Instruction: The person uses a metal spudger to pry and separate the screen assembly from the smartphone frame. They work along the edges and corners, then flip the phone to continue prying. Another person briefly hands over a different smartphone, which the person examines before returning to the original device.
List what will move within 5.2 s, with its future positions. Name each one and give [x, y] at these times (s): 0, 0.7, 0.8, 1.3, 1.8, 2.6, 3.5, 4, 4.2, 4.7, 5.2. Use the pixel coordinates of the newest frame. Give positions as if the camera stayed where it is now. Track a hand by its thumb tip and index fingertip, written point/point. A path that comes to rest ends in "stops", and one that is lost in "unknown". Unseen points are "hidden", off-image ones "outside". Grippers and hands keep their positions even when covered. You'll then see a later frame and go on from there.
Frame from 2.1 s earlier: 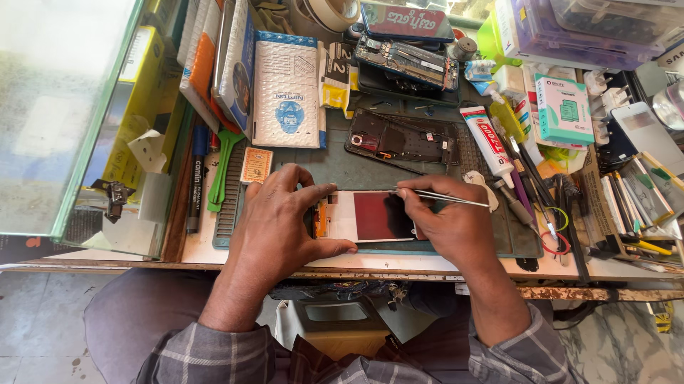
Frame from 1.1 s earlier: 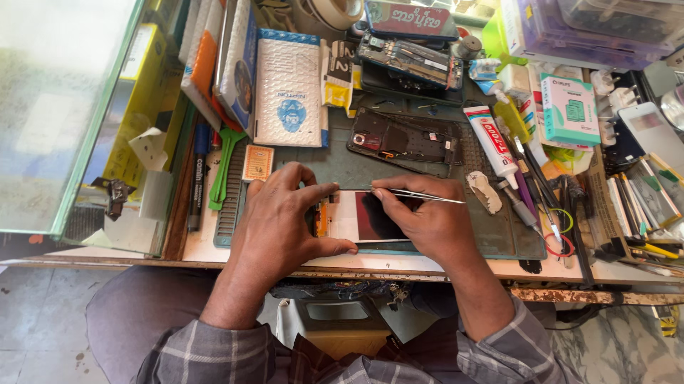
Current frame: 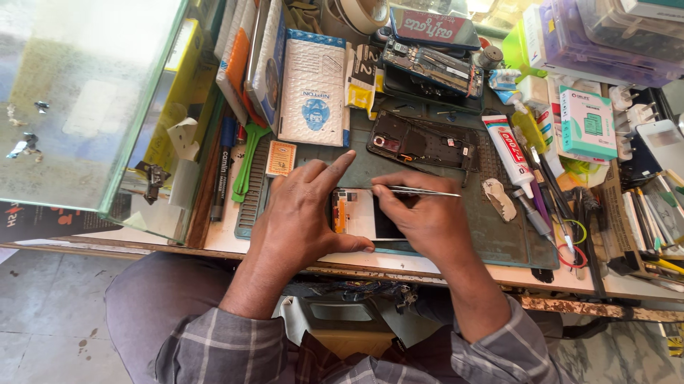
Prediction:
metal tweezers: [413, 191] [421, 182] [437, 183] [495, 187] [460, 185] [403, 183] [391, 185] [399, 185] [406, 184] [388, 191] [397, 188]
left hand: [366, 252]/[347, 152] [369, 254]/[341, 138] [370, 256]/[341, 139] [371, 251]/[345, 156] [369, 251]/[344, 153] [366, 247]/[335, 143] [372, 251]/[333, 134] [370, 253]/[330, 136] [368, 250]/[327, 133] [368, 249]/[329, 134] [371, 254]/[335, 143]
right hand: [376, 188]/[375, 182] [377, 187]/[378, 178] [395, 189]/[397, 182] [448, 192]/[450, 182] [418, 191]/[418, 182] [361, 185]/[359, 177] [352, 187]/[350, 177] [361, 186]/[360, 178] [361, 185]/[359, 178] [348, 195]/[348, 183] [355, 191]/[353, 180]

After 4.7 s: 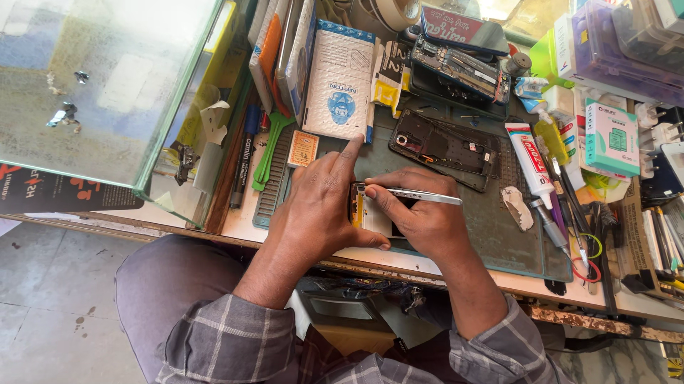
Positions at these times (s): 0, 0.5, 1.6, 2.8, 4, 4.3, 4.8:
left hand: [385, 249]/[356, 131] [388, 254]/[361, 141] [360, 238]/[345, 183] [367, 247]/[348, 188] stops
right hand: [369, 194]/[370, 182] [377, 190]/[375, 180] [382, 189]/[381, 179] [378, 188]/[378, 180] [377, 188]/[378, 181] [383, 189]/[383, 182] [373, 190]/[373, 180]

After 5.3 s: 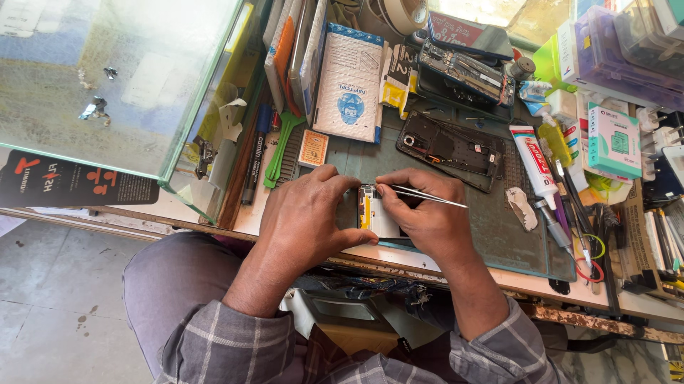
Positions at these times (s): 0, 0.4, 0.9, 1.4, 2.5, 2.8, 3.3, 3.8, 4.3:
metal tweezers: [420, 195] [433, 193] [403, 187] [404, 185] [411, 187] [406, 182] [407, 182] stops

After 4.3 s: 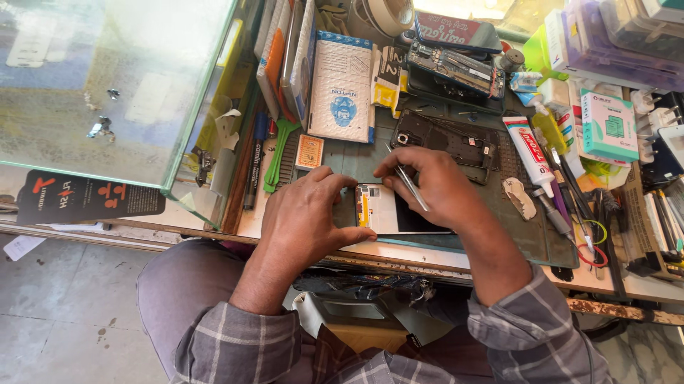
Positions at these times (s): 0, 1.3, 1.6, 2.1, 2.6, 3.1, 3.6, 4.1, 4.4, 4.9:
metal tweezers: [407, 180] [411, 184] [420, 181] [418, 180] [413, 183] [447, 179] [408, 184] [415, 186] [440, 192] [431, 211]
right hand: [384, 181]/[381, 171] [385, 183]/[389, 172] [395, 179]/[392, 171] [391, 181]/[392, 172] [384, 180]/[390, 172] [421, 171]/[414, 155] [380, 181]/[382, 167] [390, 181]/[388, 169] [410, 178]/[396, 168] [402, 201]/[401, 194]

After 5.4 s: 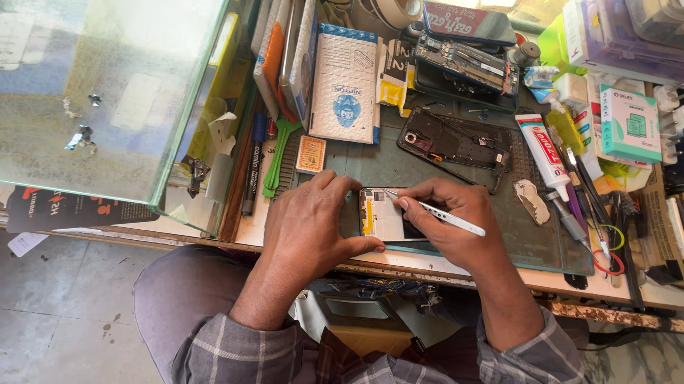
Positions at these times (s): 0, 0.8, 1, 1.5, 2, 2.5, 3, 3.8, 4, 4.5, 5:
metal tweezers: [435, 212] [446, 222] [437, 223] [449, 254] [461, 224] [443, 218] [444, 219] [450, 218] [453, 218] [445, 217] [444, 220]
left hand: [380, 250]/[352, 189] [382, 255]/[355, 190] [381, 252]/[355, 189] [386, 242]/[380, 216] [346, 197]/[336, 187] [382, 253]/[358, 187] stops
right hand: [404, 203]/[402, 197] [411, 213]/[409, 206] [407, 216]/[406, 207] [415, 250]/[412, 240] [430, 221]/[433, 202] [413, 205]/[414, 197] [414, 204]/[415, 198] [418, 201]/[423, 199] stops

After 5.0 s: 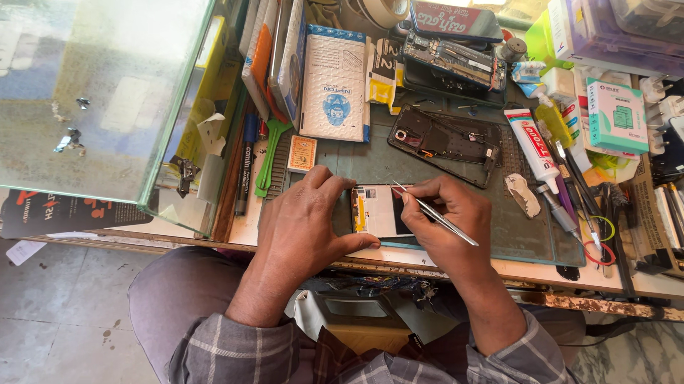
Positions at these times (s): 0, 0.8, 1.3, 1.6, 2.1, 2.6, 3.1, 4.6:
metal tweezers: [435, 213] [434, 217] [474, 205] [414, 189] [413, 183] [413, 177] [410, 183] [426, 186]
right hand: [406, 197]/[413, 194] [405, 201]/[412, 196] [437, 191]/[435, 178] [389, 188]/[390, 175] [389, 181]/[391, 171] [389, 180]/[394, 167] [391, 185]/[389, 173] [410, 189]/[413, 178]

